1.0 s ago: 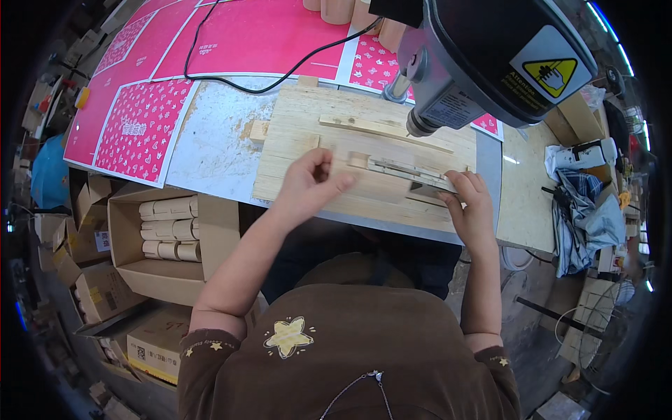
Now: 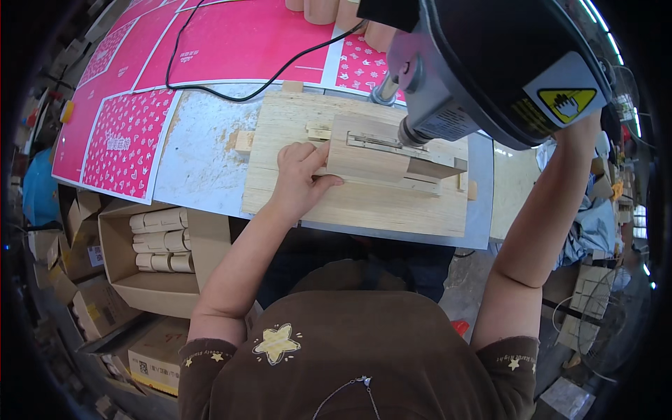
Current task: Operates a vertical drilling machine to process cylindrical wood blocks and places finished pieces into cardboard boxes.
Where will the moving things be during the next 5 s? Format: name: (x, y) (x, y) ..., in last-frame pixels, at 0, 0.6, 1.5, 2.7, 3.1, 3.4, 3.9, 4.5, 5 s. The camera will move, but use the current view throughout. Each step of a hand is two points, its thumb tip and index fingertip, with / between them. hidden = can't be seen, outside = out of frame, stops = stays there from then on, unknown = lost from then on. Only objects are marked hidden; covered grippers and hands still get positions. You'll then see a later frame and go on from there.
hollow rounded wood block: (369, 150) (367, 153) (394, 158) (293, 182) (363, 184) (392, 162) (367, 151) (367, 152) (382, 153)
sliding wood and metal drilling jig: (424, 163) (424, 163) (424, 163) (419, 182) (417, 193) (440, 176) (423, 164) (423, 164) (435, 167)
metal drill press feed lever: hidden (482, 155) (482, 155) hidden hidden hidden hidden (498, 161) (502, 161)
left hand: (336, 184)/(335, 145) (335, 184)/(333, 146) (360, 185)/(359, 147) (266, 162)/(264, 179) (345, 177)/(333, 181) (360, 207)/(357, 158) (334, 183)/(335, 149) (333, 183)/(332, 160) (345, 184)/(348, 149)
right hand: (593, 89)/(594, 70) (458, 182)/(458, 168) (455, 178)/(455, 170) (447, 194)/(451, 178) (434, 197)/(438, 180) (443, 181)/(448, 160) (540, 117)/(552, 99) (489, 192)/(487, 174) (575, 109)/(570, 99)

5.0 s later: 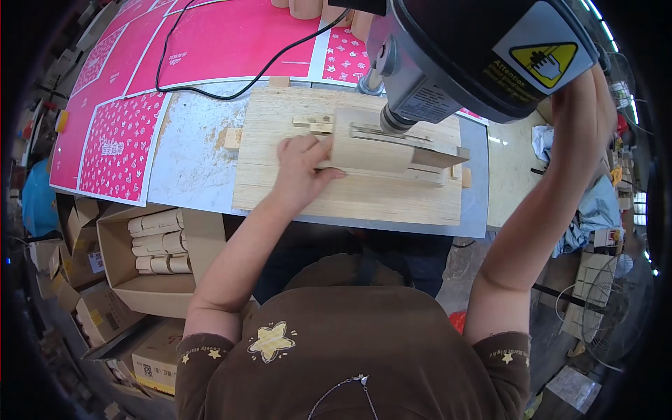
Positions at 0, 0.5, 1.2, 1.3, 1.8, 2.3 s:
hollow rounded wood block: (373, 143) (385, 145) (389, 143) (388, 142) (265, 167) (153, 208)
sliding wood and metal drilling jig: (427, 154) (440, 156) (440, 156) (440, 156) (414, 177) (411, 178)
left hand: (337, 176)/(338, 139) (352, 177)/(351, 144) (360, 174)/(353, 149) (362, 171)/(355, 147) (239, 165)/(238, 160) (134, 221)/(143, 214)
right hand: (566, 84)/(560, 75) (498, 174)/(493, 161) (555, 45)/(550, 39) (521, 61)/(521, 57) (440, 192)/(446, 174) (435, 189)/(439, 170)

